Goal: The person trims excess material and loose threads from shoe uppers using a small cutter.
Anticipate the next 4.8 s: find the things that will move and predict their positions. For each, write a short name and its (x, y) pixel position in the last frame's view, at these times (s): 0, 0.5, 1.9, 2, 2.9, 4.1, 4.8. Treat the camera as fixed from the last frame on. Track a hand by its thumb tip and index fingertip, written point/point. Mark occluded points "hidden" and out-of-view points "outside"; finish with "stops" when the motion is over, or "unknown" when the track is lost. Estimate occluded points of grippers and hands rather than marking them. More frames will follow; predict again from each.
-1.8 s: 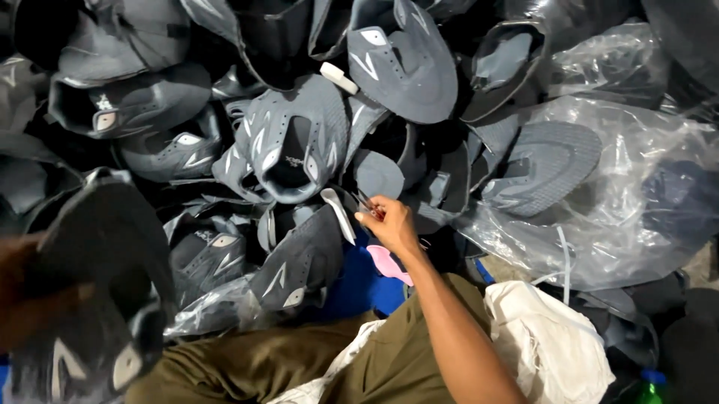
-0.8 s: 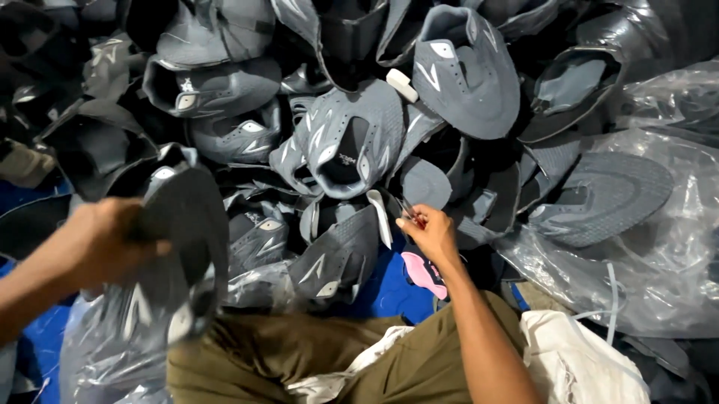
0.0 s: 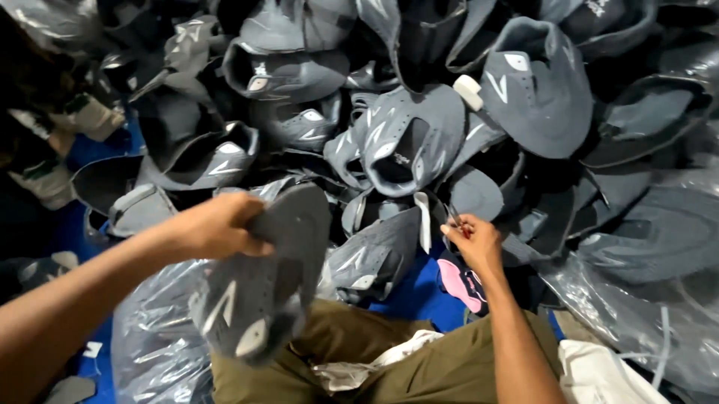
red-handled thread snips: (457, 222) (456, 222) (450, 222) (451, 225) (457, 229) (515, 213) (542, 213)
grey shoe upper with white markings: (264, 278) (272, 343) (230, 295) (234, 305) (172, 193) hidden hidden
grey shoe upper with white markings: (537, 88) (537, 88) (537, 88) (537, 88) (537, 88) (537, 88) (568, 95)
left hand: (267, 247)/(264, 231) (281, 318)/(279, 299) (236, 276)/(217, 266) (230, 281)/(216, 269) (157, 220)/(149, 210) (397, 207)/(395, 198) (562, 107)/(560, 71)
right hand: (445, 229)/(451, 226) (443, 228)/(449, 223) (441, 232)/(450, 227) (441, 233)/(449, 229) (444, 238)/(452, 231) (497, 204)/(500, 205) (522, 203)/(516, 208)

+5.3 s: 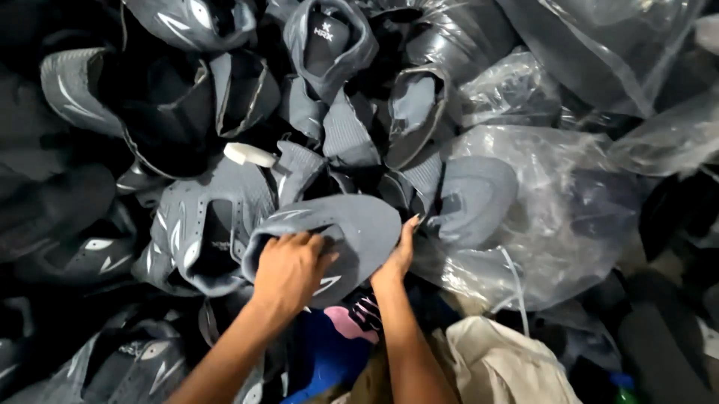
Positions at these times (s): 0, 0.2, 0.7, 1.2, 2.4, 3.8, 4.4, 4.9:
red-handled thread snips: (416, 223) (417, 230) (545, 402) outside (498, 399) (449, 402) (438, 401) (446, 397)
grey shoe upper with white markings: (328, 245) (334, 249) (422, 369) (408, 379) (413, 387) (408, 372) stops
left hand: (332, 258)/(319, 247) (335, 272)/(324, 272) (445, 386)/(440, 372) outside (373, 376)/(383, 357) outside/(352, 388) outside/(362, 385) outside/(367, 386)
right hand: (415, 222)/(388, 220) (410, 227)/(394, 220) (520, 394)/outside outside outside/(491, 389) outside/(454, 385) outside/(442, 390) outside/(443, 390)

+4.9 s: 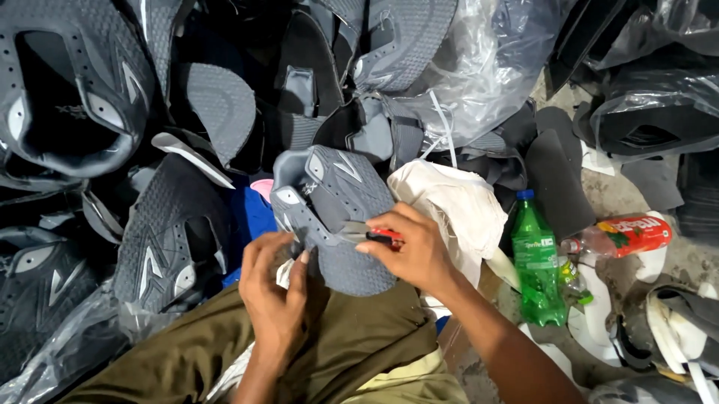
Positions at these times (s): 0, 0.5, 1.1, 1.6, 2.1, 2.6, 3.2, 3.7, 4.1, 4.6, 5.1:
red-handled thread snips: (373, 233) (385, 227) (358, 241) (357, 241) (398, 218) (405, 221) (436, 199) (422, 208) (296, 194) (178, 212) (174, 169)
grey shoe upper with white markings: (335, 219) (335, 219) (334, 221) (332, 222) (327, 226) (305, 205) (371, 243) (371, 267) (85, 174) (51, 221) (83, 185)
left hand: (306, 256)/(291, 236) (329, 240)/(328, 226) (319, 240)/(316, 236) (239, 241)/(241, 241) (269, 269)/(263, 263) (288, 266)/(265, 277) (356, 314)/(360, 296) (317, 279)/(314, 254) outside outside outside
right hand: (361, 247)/(370, 228) (374, 234)/(379, 222) (352, 253)/(364, 232) (351, 251)/(363, 234) (371, 230)/(389, 191) (386, 234)/(390, 210) (420, 194)/(428, 172) (403, 227)/(414, 216) (269, 208)/(268, 200) (153, 234)/(158, 209) (152, 184)/(168, 167)

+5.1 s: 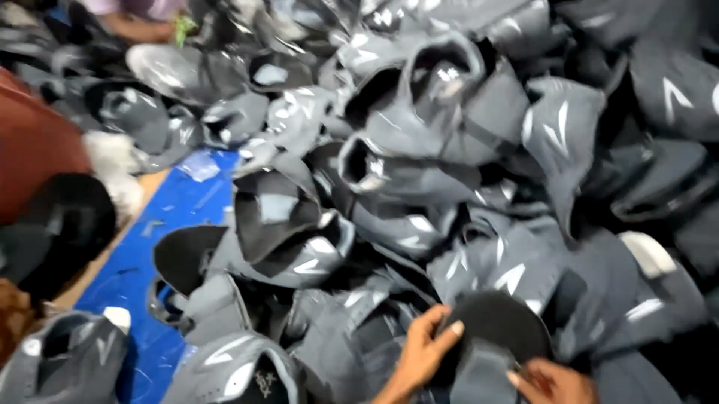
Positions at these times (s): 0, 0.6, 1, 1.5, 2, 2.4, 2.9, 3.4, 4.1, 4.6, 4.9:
red-handled thread snips: (532, 379) (539, 377) outside outside (573, 393) (553, 385) (581, 388) (566, 402) (522, 389) (593, 386) (588, 386)
grey shoe upper with white markings: (492, 342) (495, 336) (510, 368) (519, 378) (520, 379) (520, 380) (515, 379) (509, 371) (509, 367) (477, 311) (489, 311)
left hand: (462, 329)/(463, 321) (501, 377)/(518, 353) (523, 382)/(519, 363) (527, 373)/(521, 364) (524, 378)/(520, 367) (523, 378)/(521, 369) (504, 353)/(496, 347) (475, 338)/(474, 331) (474, 332)/(474, 321) (426, 294)/(425, 286) (425, 297)/(434, 289)
right hand: (508, 371)/(528, 371) (518, 373)/(520, 370) outside/(524, 399) (560, 400)/(576, 390) outside/(583, 383) (556, 401)/(560, 376) (567, 399)/(579, 380) outside/(562, 388) (514, 394)/(527, 380) (572, 396)/(588, 359) (564, 378)/(566, 359)

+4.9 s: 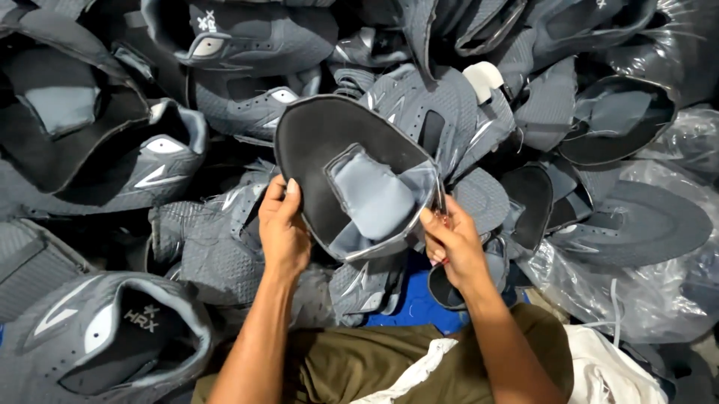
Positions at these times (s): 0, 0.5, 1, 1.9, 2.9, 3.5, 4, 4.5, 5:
red-handled thread snips: (442, 215) (456, 232) (480, 260) (421, 204) (447, 223) (464, 210) (475, 237) (499, 209) (484, 199)
grey shoe upper with white markings: (357, 180) (381, 166) (397, 185) (375, 197) (370, 191) (385, 185) (403, 246) (420, 251) (439, 223)
left hand: (291, 184)/(299, 174) (306, 185)/(326, 167) (306, 190)/(335, 171) (339, 201)/(345, 170) (320, 198)/(349, 192) (345, 213)/(344, 183) (357, 222)/(363, 199) (388, 239)/(370, 197) (434, 256)/(408, 222)
right hand: (424, 216)/(424, 201) (448, 219)/(435, 222) (446, 249)/(475, 215) (407, 217)/(425, 192) (452, 198)/(435, 209) (439, 225)/(451, 222) (468, 226)/(462, 224) (493, 210)/(475, 205) (460, 207)/(468, 207)

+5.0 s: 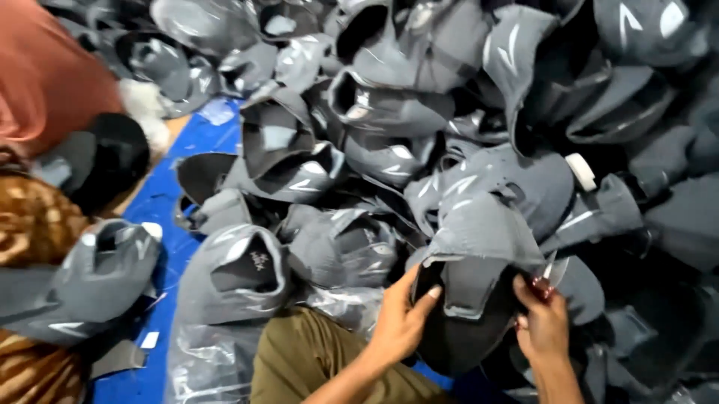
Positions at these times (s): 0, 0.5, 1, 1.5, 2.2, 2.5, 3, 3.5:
red-handled thread snips: (546, 283) (540, 287) (522, 282) (531, 282) (527, 286) (522, 285) (524, 288) (545, 292)
grey shoe upper with white markings: (474, 278) (431, 269) (452, 265) (464, 261) (410, 306) (387, 358) hidden hidden
left hand: (439, 289)/(431, 257) (382, 260)/(372, 235) (397, 281)/(386, 283) (413, 283)/(404, 278) (370, 279)/(377, 264) (373, 344)/(369, 335) (171, 133)/(162, 125) (267, 316)/(242, 280)
right hand: (517, 281)/(526, 284) (527, 282)/(501, 277) (494, 283)/(511, 295) (505, 280)/(523, 294) (508, 280)/(499, 285) (512, 279)/(498, 283) (512, 281)/(497, 283) (524, 285)/(526, 284)

